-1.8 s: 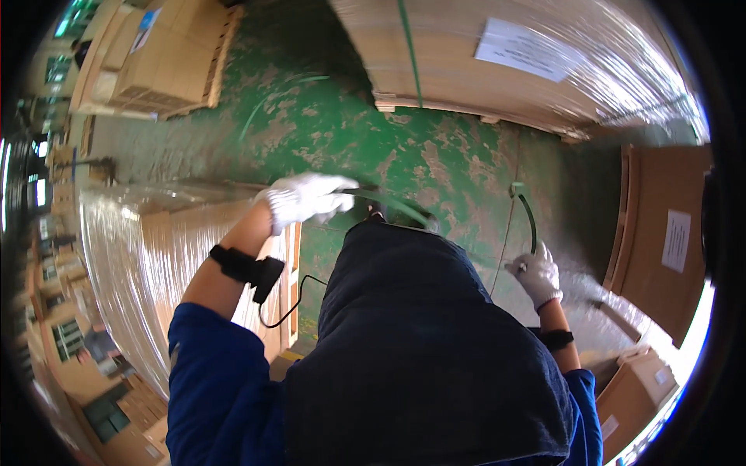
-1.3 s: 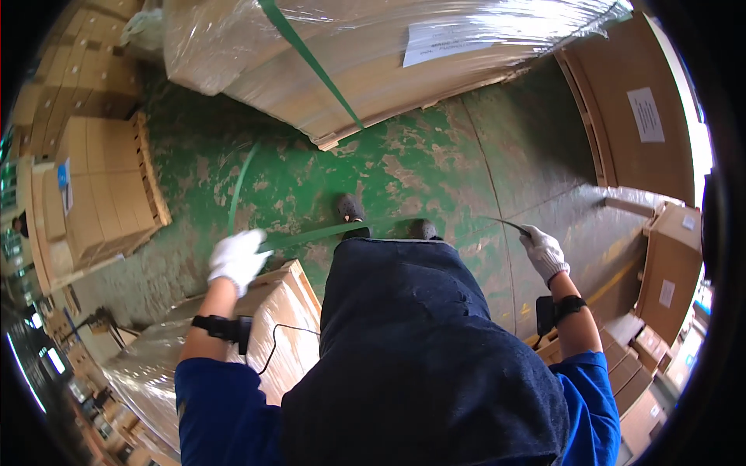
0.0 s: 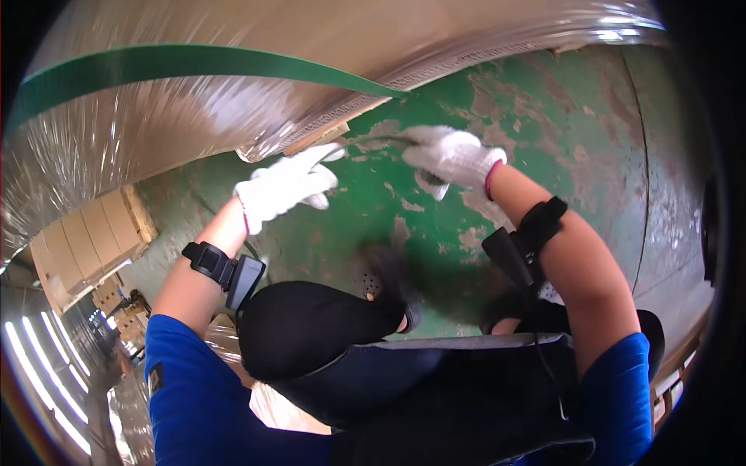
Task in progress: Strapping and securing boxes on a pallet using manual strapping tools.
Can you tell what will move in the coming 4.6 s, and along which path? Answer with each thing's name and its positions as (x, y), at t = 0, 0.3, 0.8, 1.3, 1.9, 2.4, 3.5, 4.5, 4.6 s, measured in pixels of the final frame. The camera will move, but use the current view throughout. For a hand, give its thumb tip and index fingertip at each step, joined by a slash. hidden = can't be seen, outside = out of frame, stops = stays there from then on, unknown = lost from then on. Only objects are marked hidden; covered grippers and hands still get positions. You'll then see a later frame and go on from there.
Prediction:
green plastic strap: (375, 139) (197, 226) (201, 180) (183, 195) (519, 94) (674, 166) (320, 177) (459, 74) (463, 72)
left hand: (336, 188)/(337, 158) (263, 193)/(266, 179) (271, 130)/(266, 129) (276, 131)/(268, 131) (241, 238)/(243, 221) (618, 148)/(616, 112) (431, 93)/(437, 101) (464, 102)/(447, 84) (469, 101)/(451, 84)
right hand: (418, 160)/(410, 152) (388, 187)/(385, 163) (435, 129)/(437, 96) (413, 115)/(434, 85) (612, 158)/(619, 169) (690, 251)/(702, 242) (582, 50)/(585, 40) (622, 123)/(610, 86) (626, 124)/(608, 90)

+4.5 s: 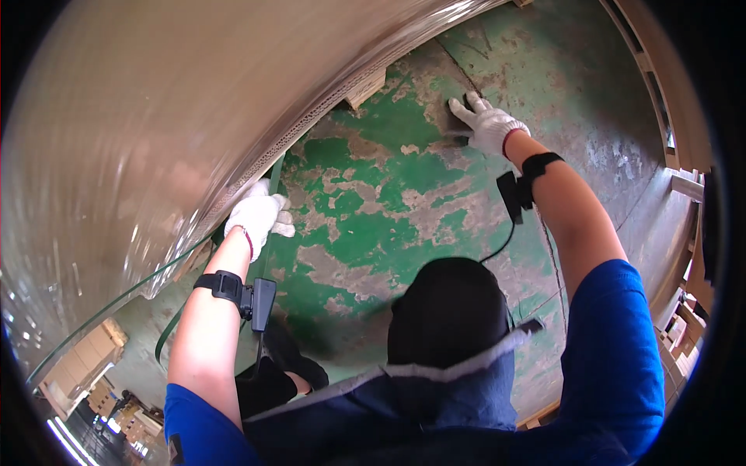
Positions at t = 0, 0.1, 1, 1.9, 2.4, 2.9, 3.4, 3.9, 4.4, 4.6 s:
green plastic strap: (277, 172) (277, 172) (292, 299) (306, 143) (549, 408) hidden hidden hidden hidden (609, 36)
left hand: (282, 200)/(274, 183) (282, 201)/(275, 184) (299, 140)/(289, 139) (302, 220)/(306, 190) (260, 408)/(268, 373) unknown
right hand: (476, 132)/(452, 98) (482, 131)/(452, 104) (413, 82)/(409, 52) (566, 229)/(569, 226) (545, 450)/(546, 441) unknown

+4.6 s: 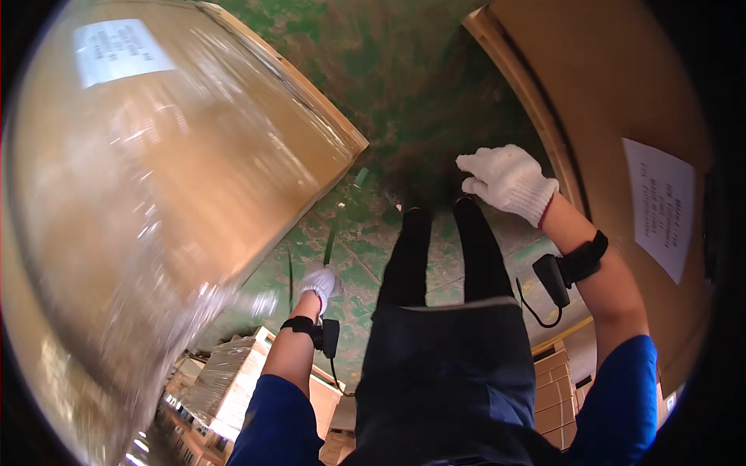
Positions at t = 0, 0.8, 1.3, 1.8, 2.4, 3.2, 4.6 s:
green plastic strap: (332, 235) (339, 151) (345, 93) (632, 258) hidden hidden hidden
green strap tensioner: (101, 360) (101, 360) (101, 360) (101, 360) (101, 360) (101, 360) (57, 343)
left hand: (329, 266)/(331, 269) (340, 197)/(332, 199) (337, 237)/(320, 228) (438, 420)/(429, 384) unknown
right hand: (471, 185)/(471, 167) (409, 113)/(399, 92) (513, 85)/(518, 86) (645, 370)/(651, 361) unknown

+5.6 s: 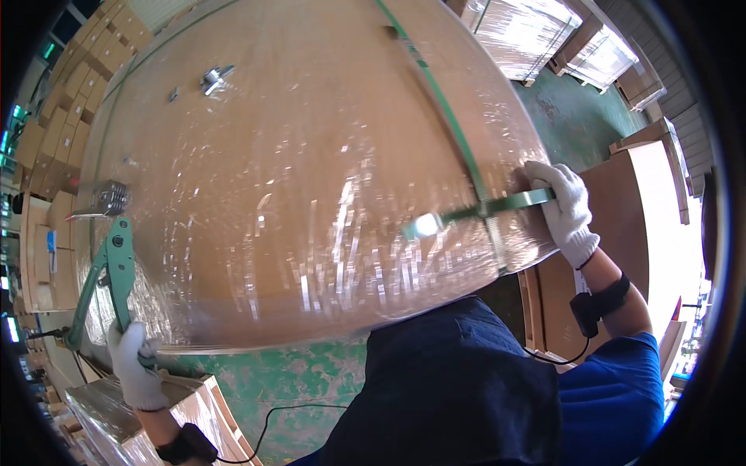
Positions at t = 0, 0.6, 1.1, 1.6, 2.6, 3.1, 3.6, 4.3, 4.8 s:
green plastic strap: (490, 207) (540, 144) (509, 80) (525, 240) (479, 203) (405, 187) (399, 181) (399, 192) (420, 186)
green strap tensioner: (113, 274) (480, 132) (538, 108) (518, 94) (502, 93) (488, 73) (439, 82) (493, 132) (490, 153)
left hand: (133, 325)/(129, 314) (381, 232)/(346, 220) (479, 191)/(421, 167) (569, 181)/(532, 162) (625, 220)/(613, 185) (375, 130)/(306, 136) (334, 173)/(292, 176) (321, 212)/(304, 203) (301, 204)/(287, 203)
right hand: (539, 183)/(532, 169) (579, 164)/(559, 161) (576, 141)/(559, 139) (474, 146)/(419, 144) (474, 108)/(469, 111) (456, 21)/(417, 24) (475, 78)/(459, 81) (504, 161)/(462, 152) (507, 168)/(460, 151)

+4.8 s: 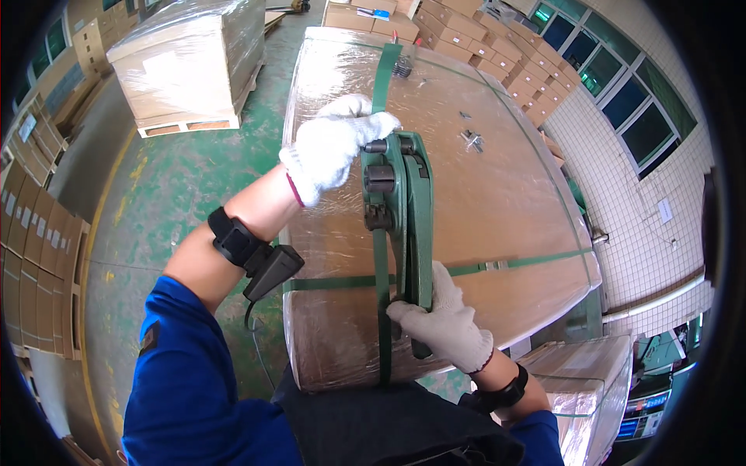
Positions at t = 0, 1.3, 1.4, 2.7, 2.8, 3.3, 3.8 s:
green plastic strap: (381, 256) (385, 339) (387, 342) (390, 158) stops
green strap tensioner: (408, 221) (412, 276) (416, 279) (409, 230) stops
left hand: (384, 123)/(385, 121) (398, 410)/(398, 372) (391, 412)/(394, 373) (149, 386)/(144, 373) (139, 366)/(135, 353) (108, 251)/(109, 247) (201, 94)/(203, 95)
right hand: (395, 305)/(409, 274) (407, 272)/(400, 254) (409, 269)/(400, 252) (154, 426)/(159, 427) (125, 361)/(126, 359) (141, 172)/(146, 166) (190, 100)/(199, 96)

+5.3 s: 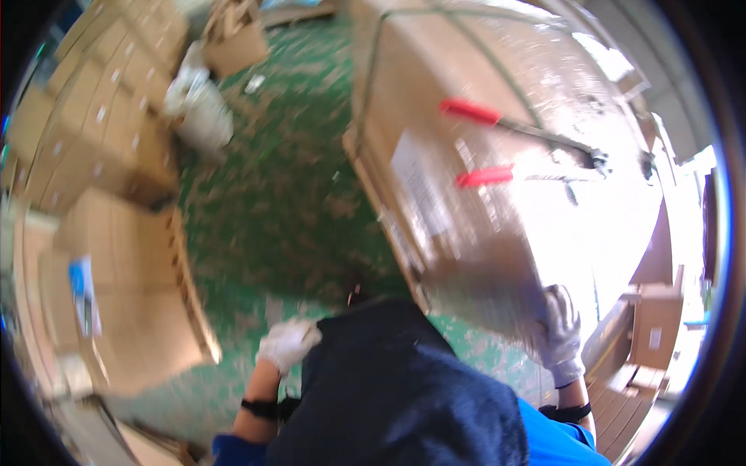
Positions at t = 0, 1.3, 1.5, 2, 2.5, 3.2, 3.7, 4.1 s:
green plastic strap: (364, 195) (364, 195) (364, 195) (364, 195) (364, 195) (342, 307) (276, 327) (290, 349)
left hand: (317, 337)/(312, 335) (249, 295)/(240, 305) (245, 291)/(238, 299) (244, 280)/(237, 287) (242, 286)/(239, 290) (250, 283)/(240, 288) (276, 285)/(298, 259) (243, 302)/(263, 305)
right hand: (540, 325)/(548, 295) (370, 209)/(381, 202) (364, 222)/(375, 222) (364, 214)/(375, 212) (367, 215)/(375, 201) (370, 382)/(369, 388) (303, 375)/(304, 368) (366, 403)/(356, 390)

